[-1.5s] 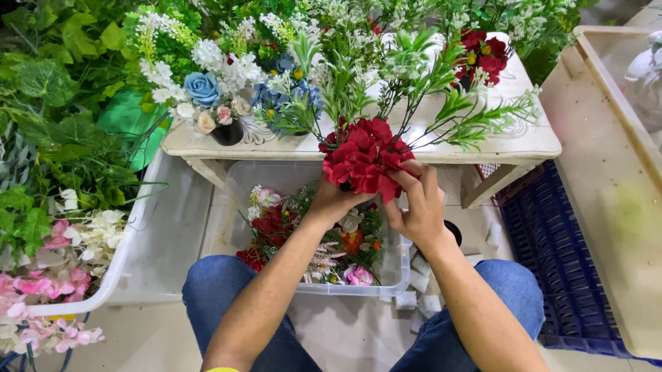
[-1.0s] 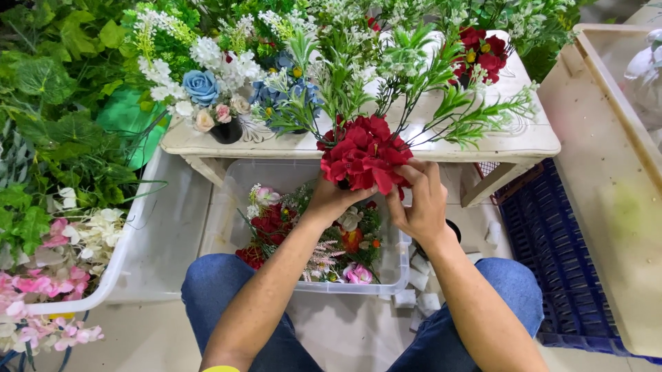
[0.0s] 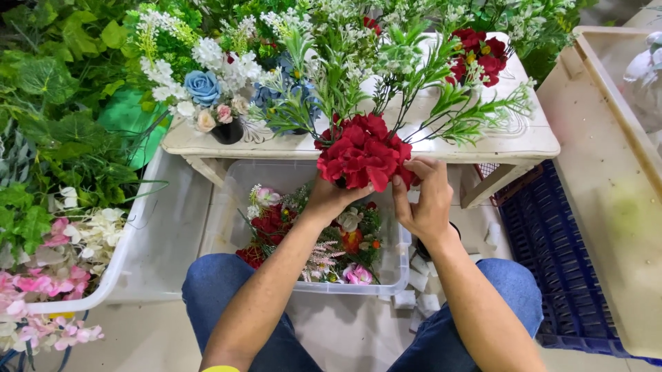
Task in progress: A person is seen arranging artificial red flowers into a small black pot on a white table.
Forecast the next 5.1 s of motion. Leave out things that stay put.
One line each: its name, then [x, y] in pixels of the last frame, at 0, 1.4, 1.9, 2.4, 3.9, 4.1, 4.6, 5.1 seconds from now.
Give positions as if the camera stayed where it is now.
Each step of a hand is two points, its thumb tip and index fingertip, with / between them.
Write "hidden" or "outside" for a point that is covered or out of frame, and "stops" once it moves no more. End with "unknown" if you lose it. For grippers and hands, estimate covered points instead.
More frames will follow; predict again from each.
red flower arrangement with green sprigs in a small black pot: [363, 146] [364, 149] [363, 147] [363, 145] [375, 156] [371, 159] stops
left hand: [383, 185]/[371, 161] [386, 187]/[374, 166] [383, 186]/[370, 159] [383, 188]/[370, 154] [385, 195]/[367, 180] [380, 201]/[362, 181] [382, 213]/[364, 181] [393, 213]/[373, 168]
right hand: [398, 176]/[406, 165] [410, 157]/[404, 157] [420, 165]/[416, 157] [397, 169]/[401, 154] [381, 197]/[401, 148] [375, 195]/[384, 159] stops

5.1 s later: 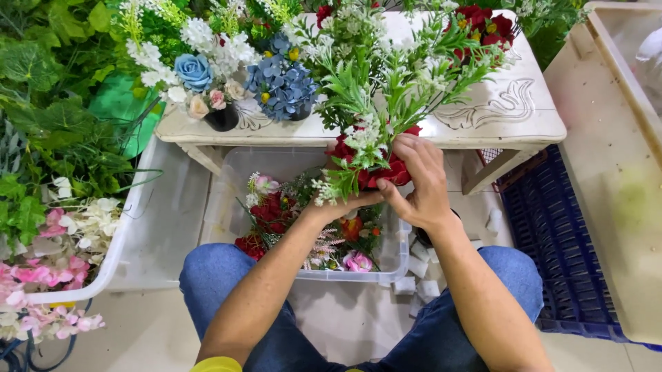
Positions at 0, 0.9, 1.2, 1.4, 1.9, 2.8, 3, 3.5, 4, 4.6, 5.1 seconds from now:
red flower arrangement with green sprigs in a small black pot: [372, 150] [376, 154] [374, 156] [372, 157] [369, 144] [372, 131] [376, 130] [376, 123] [386, 122] [412, 121] [396, 125]
left hand: [392, 201]/[372, 155] [378, 193]/[386, 165] [372, 187]/[382, 158] [381, 202]/[394, 173] [387, 191]/[392, 159] [390, 177]/[376, 145] [391, 173]/[369, 145] [395, 170]/[349, 132] [393, 176]/[363, 130] [376, 161]/[357, 126] [368, 149]/[363, 150]
right hand: [377, 182]/[387, 149] [395, 195]/[412, 135] [382, 195]/[384, 154] [380, 192]/[383, 152] [416, 163]/[415, 131] [378, 167]/[397, 179] [391, 159]/[400, 175] [408, 156]/[405, 156] [402, 157]/[407, 145] [378, 158]/[405, 130] [375, 171]/[392, 149]

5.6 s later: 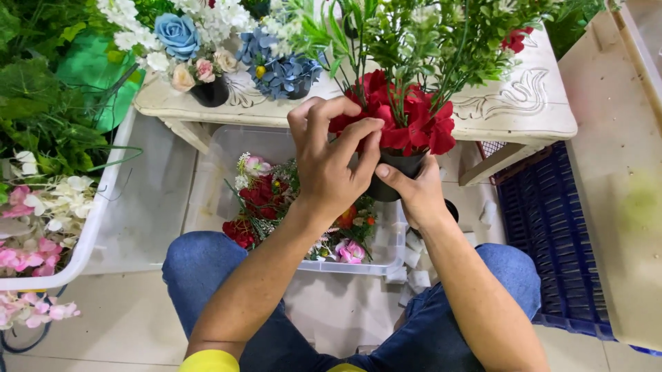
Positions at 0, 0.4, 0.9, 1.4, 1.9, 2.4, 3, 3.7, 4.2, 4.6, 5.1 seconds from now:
left hand: [380, 129]/[380, 121] [373, 139]/[376, 138] [379, 152]/[382, 156] [372, 135]/[375, 120] [368, 131]/[370, 118] [363, 130]/[368, 125] [371, 130]/[370, 132] [362, 126]/[374, 119] [363, 127]/[369, 125] [365, 131]/[366, 129] [379, 135]/[365, 143]
right hand: [378, 169]/[390, 152] [384, 162]/[401, 135] [384, 158]/[399, 134] [389, 157]/[399, 129] [391, 155]/[402, 126] [391, 153]/[405, 124] [390, 154]/[403, 131] [385, 157]/[399, 130] [384, 155]/[399, 134] [382, 155]/[397, 137] [381, 160]/[390, 147]

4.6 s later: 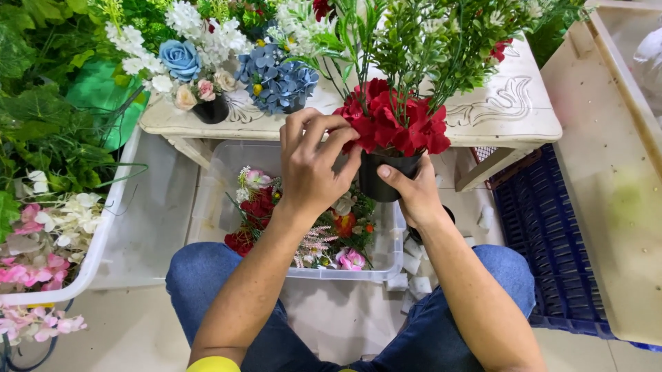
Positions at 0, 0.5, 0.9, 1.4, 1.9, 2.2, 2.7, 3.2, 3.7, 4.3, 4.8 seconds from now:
left hand: [356, 142]/[356, 140] [368, 145]/[355, 154] [372, 154]/[362, 156] [383, 154]/[378, 138] [387, 166]/[384, 167] [391, 166]/[392, 165] [384, 166]/[385, 154] [390, 168]/[390, 140] [392, 169]/[393, 143] [387, 168]/[385, 151] [389, 169]/[392, 156]
right hand: [373, 164]/[388, 147] [373, 170]/[382, 157] [375, 171]/[380, 161] [369, 168]/[380, 174] [374, 168]/[384, 162] [376, 169]/[388, 158] [376, 168]/[386, 159] [374, 166]/[388, 168] [371, 165]/[385, 168] [371, 164]/[385, 160] [383, 163]/[405, 147]

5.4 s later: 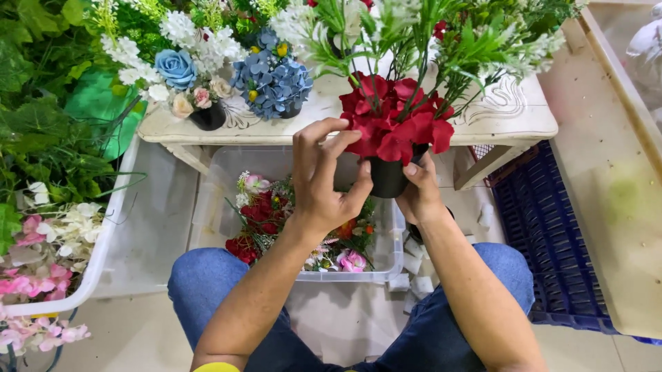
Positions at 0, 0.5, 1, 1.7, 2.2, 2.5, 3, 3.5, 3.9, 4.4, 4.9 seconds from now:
left hand: [366, 161]/[362, 136] [370, 171]/[363, 140] [370, 170]/[363, 144] [373, 168]/[370, 138] [374, 171]/[364, 136] [353, 157]/[347, 128] [355, 149]/[358, 142] [369, 161]/[366, 149] [373, 163]/[368, 147] [382, 176]/[369, 135] [367, 162]/[364, 143]
right hand: [404, 161]/[397, 138] [407, 159]/[395, 141] [407, 159]/[396, 142] [403, 157]/[393, 136] [391, 161]/[386, 146] [399, 157]/[391, 139] [396, 158]/[386, 137] [397, 158]/[395, 144] [378, 171]/[399, 146] [391, 170]/[392, 142] [393, 166]/[392, 152]

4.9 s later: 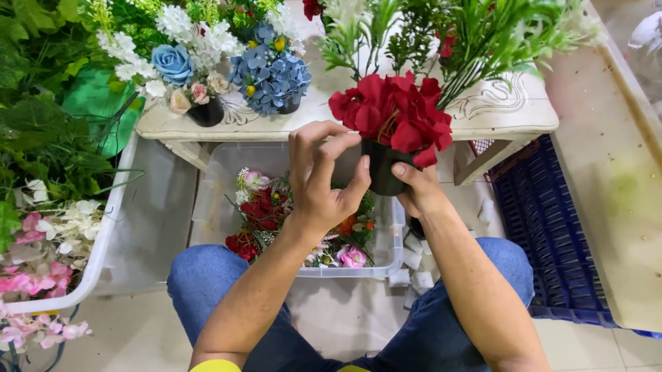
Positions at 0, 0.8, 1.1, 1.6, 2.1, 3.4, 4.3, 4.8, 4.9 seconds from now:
red flower arrangement with green sprigs in a small black pot: [392, 114] [386, 118] [387, 119] [388, 123] [387, 129] [376, 128] stops
left hand: [365, 156]/[361, 136] [363, 151]/[369, 139] [362, 154]/[370, 148] [373, 166]/[386, 169] [383, 173]/[381, 148] [383, 176]/[380, 176] [376, 162]/[375, 158] [372, 163]/[373, 165] [372, 163]/[373, 166]
right hand: [392, 160]/[391, 145] [396, 165]/[384, 142] [393, 164]/[383, 134] [389, 167]/[384, 144] [374, 171]/[377, 149] [365, 165]/[367, 142] stops

